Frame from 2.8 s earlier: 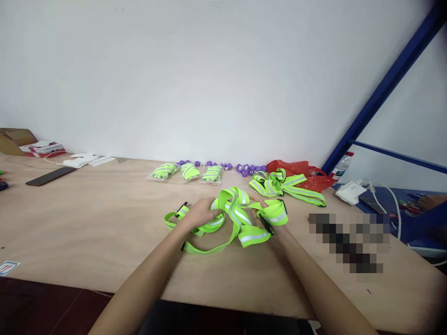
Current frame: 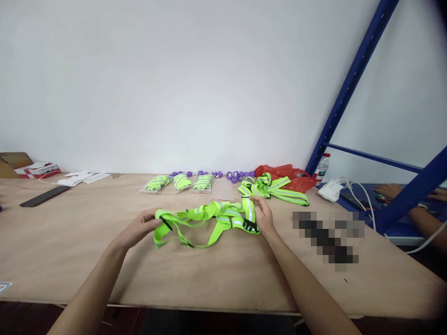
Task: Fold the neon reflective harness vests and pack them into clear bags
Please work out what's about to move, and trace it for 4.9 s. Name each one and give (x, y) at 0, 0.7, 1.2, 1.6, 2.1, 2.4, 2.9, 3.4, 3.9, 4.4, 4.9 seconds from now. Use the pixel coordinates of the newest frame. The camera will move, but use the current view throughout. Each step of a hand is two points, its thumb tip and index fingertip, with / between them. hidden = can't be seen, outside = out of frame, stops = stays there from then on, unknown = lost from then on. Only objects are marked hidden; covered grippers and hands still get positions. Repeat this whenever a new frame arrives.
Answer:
neon green reflective harness vest: (213, 219) (216, 234) (220, 222) (204, 193) (202, 204) (208, 209) (217, 225) (216, 220) (214, 217) (219, 219) (219, 227)
left hand: (164, 220)/(167, 223) (239, 209)/(236, 203) (199, 220)/(203, 203) (170, 193)/(174, 181) (172, 169)/(178, 162) (183, 167)/(186, 160) (223, 205)/(225, 190) (198, 218)/(205, 206) (202, 208)/(207, 205) (209, 223)/(215, 218) (212, 218)/(200, 228)
right hand: (251, 207)/(248, 198) (232, 217)/(234, 196) (260, 173)/(263, 175) (303, 148)/(307, 154) (289, 196)/(290, 191) (283, 211)/(278, 205) (287, 223)/(282, 217) (246, 202)/(243, 198) (223, 207)/(227, 193) (225, 210)/(223, 208) (241, 212)/(232, 216)

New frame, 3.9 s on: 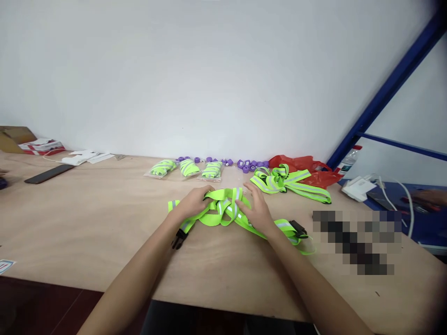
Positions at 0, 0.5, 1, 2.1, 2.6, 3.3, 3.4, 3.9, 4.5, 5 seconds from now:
neon green reflective harness vest: (225, 210) (230, 213) (231, 223) (237, 216) (235, 220) (236, 218) (235, 218) (235, 226) (235, 222) (241, 226)
left hand: (212, 199)/(217, 196) (219, 217)/(225, 211) (223, 211)/(209, 221) (233, 204)/(228, 197) (231, 198)/(228, 198) (231, 201)/(231, 198) (230, 200)/(230, 197) (239, 209)/(234, 205) (216, 196)/(219, 183) (236, 214)/(243, 201)
right hand: (236, 200)/(241, 185) (236, 203)/(234, 200) (262, 210)/(247, 212) (241, 201)/(241, 202) (239, 205)/(233, 203) (239, 206)/(232, 200) (237, 207)/(234, 193) (235, 211)/(230, 200) (245, 202)/(245, 191) (246, 199)/(248, 199)

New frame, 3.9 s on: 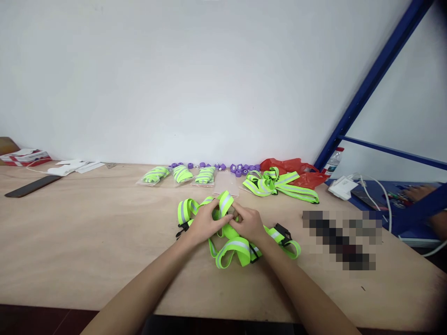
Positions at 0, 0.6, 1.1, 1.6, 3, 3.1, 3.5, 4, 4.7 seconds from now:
neon green reflective harness vest: (229, 230) (229, 227) (234, 230) (239, 226) (235, 219) (234, 217) (228, 214) (225, 218) (228, 222)
left hand: (231, 213)/(227, 209) (209, 202)/(212, 188) (229, 219)/(235, 206) (221, 208)/(226, 199) (214, 213)/(211, 216) (212, 210)/(212, 211) (202, 198)/(202, 197) (211, 201)/(207, 198) (208, 217)/(214, 211)
right hand: (229, 215)/(224, 204) (238, 206)/(237, 195) (238, 203)/(241, 203) (245, 198)/(249, 196) (262, 193)/(271, 196) (263, 193)/(271, 196) (268, 190)/(276, 194) (260, 193)/(266, 195) (260, 193)/(267, 195)

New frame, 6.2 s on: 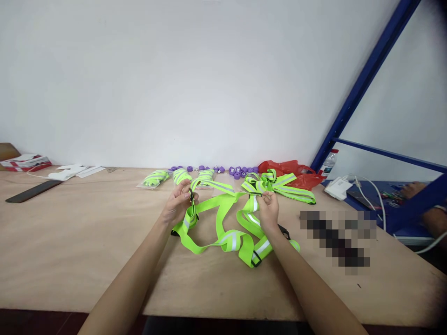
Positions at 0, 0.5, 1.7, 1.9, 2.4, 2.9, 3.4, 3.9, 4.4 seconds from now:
neon green reflective harness vest: (223, 223) (223, 226) (235, 223) (238, 223) (236, 224) (234, 219) (229, 219) (230, 221) (230, 224)
left hand: (191, 194)/(190, 182) (208, 201)/(205, 193) (207, 214)/(213, 200) (209, 214)/(205, 220) (212, 206)/(203, 207) (201, 196)/(200, 192) (200, 195)/(198, 190) (205, 200)/(204, 198) (207, 202)/(209, 197)
right hand: (257, 196)/(263, 194) (248, 195)/(254, 196) (246, 195)/(245, 203) (252, 191)/(250, 198) (254, 191)/(252, 197) (255, 190)/(253, 197) (236, 202)/(234, 206) stops

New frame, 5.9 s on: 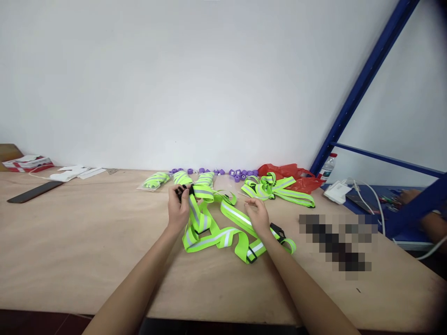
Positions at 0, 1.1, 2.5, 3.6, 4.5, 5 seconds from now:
neon green reflective harness vest: (225, 225) (240, 219) (223, 224) (214, 241) (218, 245) (217, 249)
left hand: (190, 190)/(184, 190) (237, 171)/(228, 172) (163, 203)/(160, 204) (225, 297)/(234, 276) (196, 248)/(193, 253) (195, 245)/(196, 257)
right hand: (245, 203)/(245, 203) (219, 231)/(219, 215) (240, 217)/(237, 216) (282, 256)/(270, 246) (287, 267)/(281, 261) (314, 262)/(304, 257)

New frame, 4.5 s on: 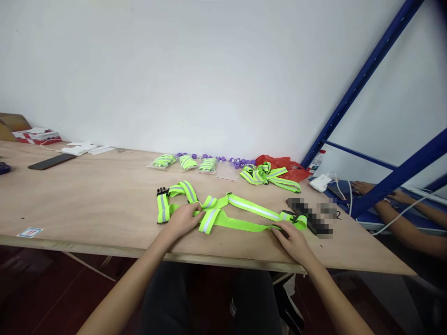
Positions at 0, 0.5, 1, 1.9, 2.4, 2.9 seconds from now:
neon green reflective harness vest: (220, 211) (220, 212) (221, 213) (216, 209) (211, 207) (227, 208)
left hand: (203, 211)/(200, 215) (204, 206)/(203, 217) (203, 206)/(202, 217) (266, 211)/(263, 205) (257, 201)/(243, 200) (237, 191)/(224, 192)
right hand: (273, 228)/(268, 225) (293, 222)/(286, 221) (277, 210)/(285, 213) (269, 200)/(266, 197) (270, 220)/(274, 213) (277, 217)/(275, 214)

